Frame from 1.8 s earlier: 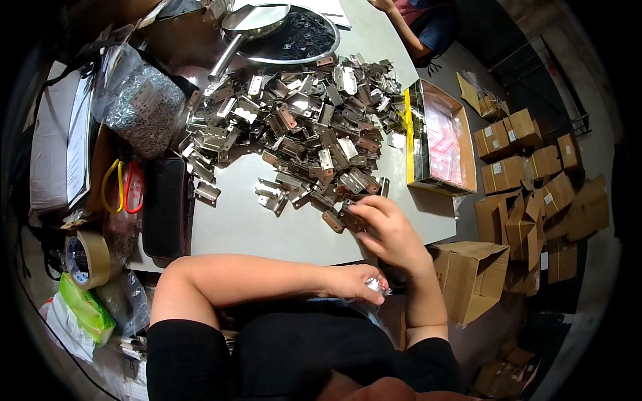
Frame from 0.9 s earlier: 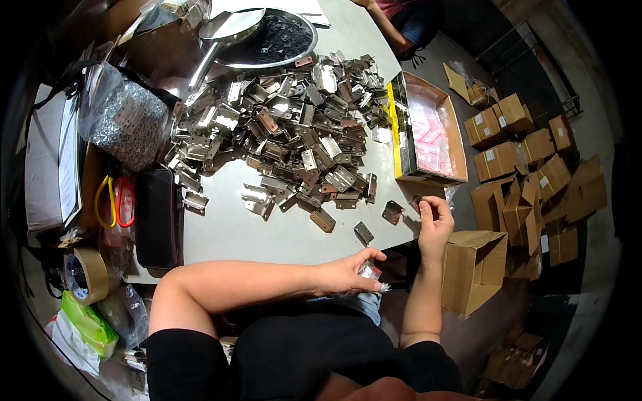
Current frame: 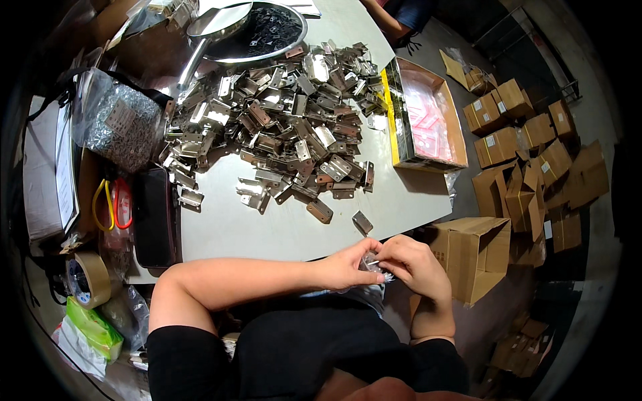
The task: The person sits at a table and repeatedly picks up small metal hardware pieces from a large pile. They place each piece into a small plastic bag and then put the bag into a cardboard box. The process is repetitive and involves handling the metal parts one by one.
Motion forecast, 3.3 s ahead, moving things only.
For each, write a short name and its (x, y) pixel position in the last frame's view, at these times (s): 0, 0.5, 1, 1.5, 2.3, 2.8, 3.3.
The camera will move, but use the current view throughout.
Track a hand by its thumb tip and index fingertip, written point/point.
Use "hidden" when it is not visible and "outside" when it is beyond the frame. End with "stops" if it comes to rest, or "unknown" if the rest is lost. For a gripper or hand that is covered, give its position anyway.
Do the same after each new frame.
small clear plastic bag: (370, 264) (366, 288) (366, 288) (364, 290) (362, 291) (361, 288) (362, 285)
small metal bracket: (362, 223) (359, 220) (343, 193) (361, 232) (368, 230) (384, 217) (378, 215)
small metal bracket: hidden hidden hidden (349, 214) (337, 228) stops
left hand: (384, 279)/(387, 257) (372, 310)/(378, 295) (371, 309)/(377, 293) (364, 311)/(373, 294) (365, 311)/(372, 293) (364, 308)/(372, 290) (367, 305)/(372, 288)
right hand: (382, 266)/(381, 257) (367, 225)/(372, 219) (350, 199)/(353, 192) (359, 247)/(372, 235) (367, 247)/(373, 241) (392, 226)/(396, 220) (367, 226)/(383, 220)

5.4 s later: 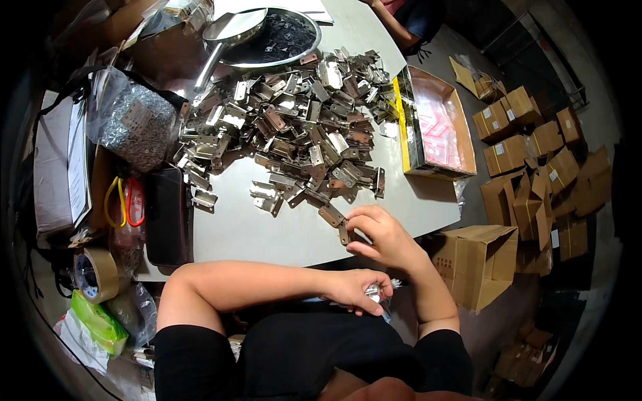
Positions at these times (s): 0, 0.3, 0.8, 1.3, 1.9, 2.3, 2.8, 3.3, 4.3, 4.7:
small clear plastic bag: (373, 293) (375, 290) (375, 284) (378, 261) (376, 264) (374, 260) (376, 227) (372, 223) hidden hidden
small metal bracket: (345, 233) (343, 223) (365, 226) (387, 228) (383, 262) hidden hidden hidden hidden hidden
small metal bracket: (331, 215) (327, 217) (321, 221) (387, 228) (383, 262) hidden hidden hidden hidden hidden
left hand: (383, 312)/(389, 295) (380, 311)/(387, 294) (383, 307)/(389, 290) (392, 282)/(395, 257) (390, 282)/(390, 247) (392, 279)/(393, 238) (376, 242)/(383, 202) (366, 214)/(366, 212) (365, 223)/(363, 214) (368, 228)/(366, 219)
right hand: (358, 243)/(359, 226) (342, 228)/(338, 216) (340, 233)/(323, 226) (395, 226)/(388, 217) (391, 263)/(385, 255) (385, 271)/(384, 259) (387, 245)/(392, 238) (379, 223)/(385, 215) (501, 231)/(502, 233) (429, 134)/(431, 123)

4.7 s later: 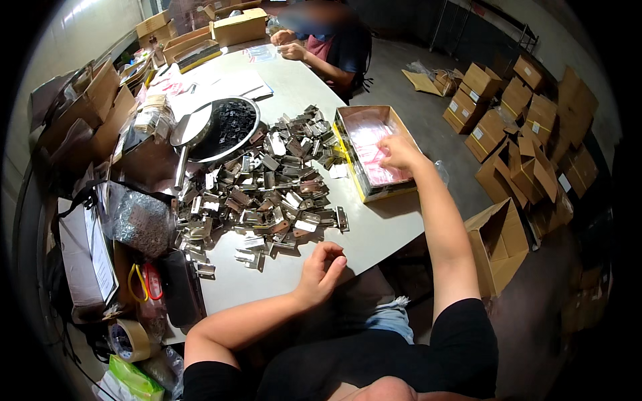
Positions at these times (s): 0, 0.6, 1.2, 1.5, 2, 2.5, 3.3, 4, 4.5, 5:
small clear plastic bag: hidden (362, 235) (352, 279) (361, 261) (352, 283) (362, 299) (364, 303) (365, 317) (361, 299) (357, 295)
small metal bracket: (342, 219) (342, 219) (342, 219) (342, 219) (342, 219) (335, 226) (361, 236) (357, 254) (359, 269) hidden
left hand: (342, 260)/(339, 253) (349, 259)/(340, 231) (344, 262)/(341, 263) (354, 264)/(349, 265) (357, 287)/(359, 260) (372, 310)/(373, 293) (373, 314)/(374, 297) (367, 329)/(372, 314) (371, 316)/(373, 304) (373, 307)/(375, 292)
right hand: (380, 159)/(379, 149) (367, 233)/(364, 229) (371, 272)/(370, 270) (380, 261)/(380, 252) (359, 310)/(353, 291) (348, 230)/(340, 221) (364, 243)/(368, 236) (356, 267)/(361, 260) (365, 278)/(366, 270) (365, 283)/(356, 278)

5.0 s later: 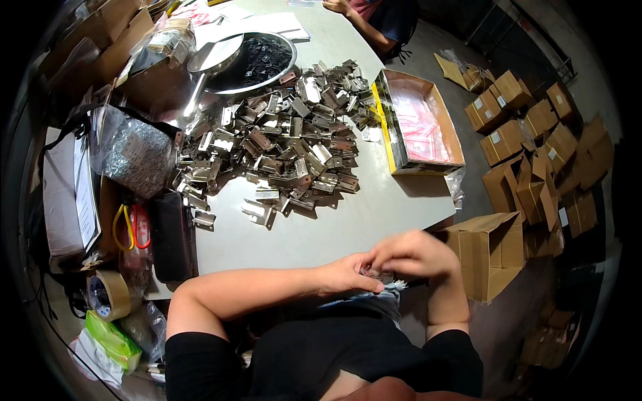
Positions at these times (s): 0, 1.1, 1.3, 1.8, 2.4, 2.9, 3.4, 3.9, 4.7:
small clear plastic bag: (369, 273) (371, 275) (371, 274) (372, 274) (372, 269) (366, 287) (370, 268) (375, 273) (374, 278)
small metal bracket: hidden (371, 202) (371, 202) (367, 212) (380, 269) hidden hidden hidden hidden
small metal bracket: hidden (387, 209) (386, 214) (370, 206) (380, 269) hidden hidden hidden hidden
left hand: (383, 289)/(387, 273) (381, 291)/(384, 273) (381, 291)/(385, 273) (382, 291)/(385, 272) (386, 283)/(387, 258) (387, 266)/(385, 268) (386, 272)/(391, 265) (385, 297)/(388, 276) (384, 299)/(386, 283)
right hand: (384, 262)/(377, 255) (389, 213)/(387, 199) (394, 211)/(393, 204) (380, 208)/(383, 204) (385, 273)/(382, 264) (372, 272)/(371, 266) (382, 273)/(377, 266) (348, 193)/(353, 189) (365, 218)/(366, 207)

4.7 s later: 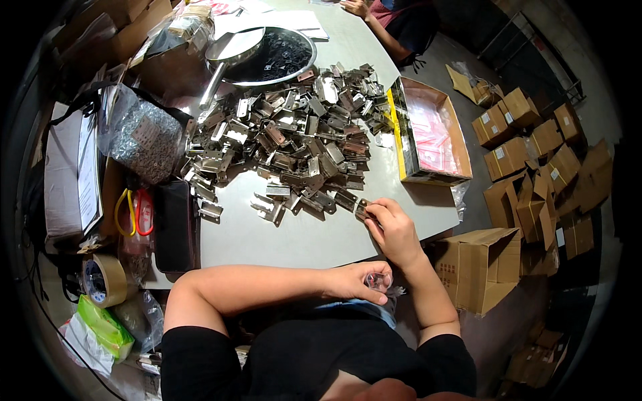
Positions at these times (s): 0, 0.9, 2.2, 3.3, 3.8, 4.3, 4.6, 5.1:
small clear plastic bag: (375, 282) (377, 284) (377, 278) (379, 280) (379, 277) (379, 271) (374, 272) (374, 261)
small metal bracket: (362, 210) (375, 228) (385, 269) hidden hidden hidden hidden hidden
small metal bracket: (345, 199) (345, 199) (345, 199) (351, 203) (355, 193) (384, 260) hidden hidden
left hand: (384, 303)/(387, 288) (381, 307)/(385, 291) (388, 289)/(388, 282) (386, 302)/(387, 291) (387, 298)/(388, 286) (390, 287)/(394, 271) (389, 287)/(391, 278) (387, 280)/(393, 248)
right hand: (371, 221)/(372, 211) (386, 236)/(375, 218) (391, 270)/(388, 262) (359, 197)/(363, 194) (366, 189)/(369, 186) (394, 257)/(395, 253) (382, 269)/(379, 261) (385, 271)/(388, 261)

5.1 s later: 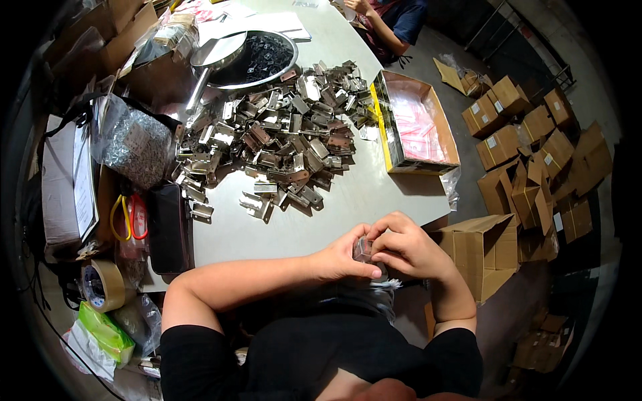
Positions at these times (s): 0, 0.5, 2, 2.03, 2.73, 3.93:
small clear plastic bag: (364, 252) (357, 226) hidden hidden hidden hidden
small clear plastic bag: hidden hidden hidden hidden (379, 241) (362, 250)
left hand: (379, 270)/(383, 239) (367, 230)/(362, 207) (357, 232)/(352, 224) (358, 233)/(353, 224) (373, 239)/(373, 213) (366, 254)/(369, 244)
right hand: (375, 261)/(378, 251) (371, 233)/(373, 226) (459, 166)/(462, 163) (451, 150)/(452, 146) (393, 240)/(409, 239) (370, 273)/(372, 253)

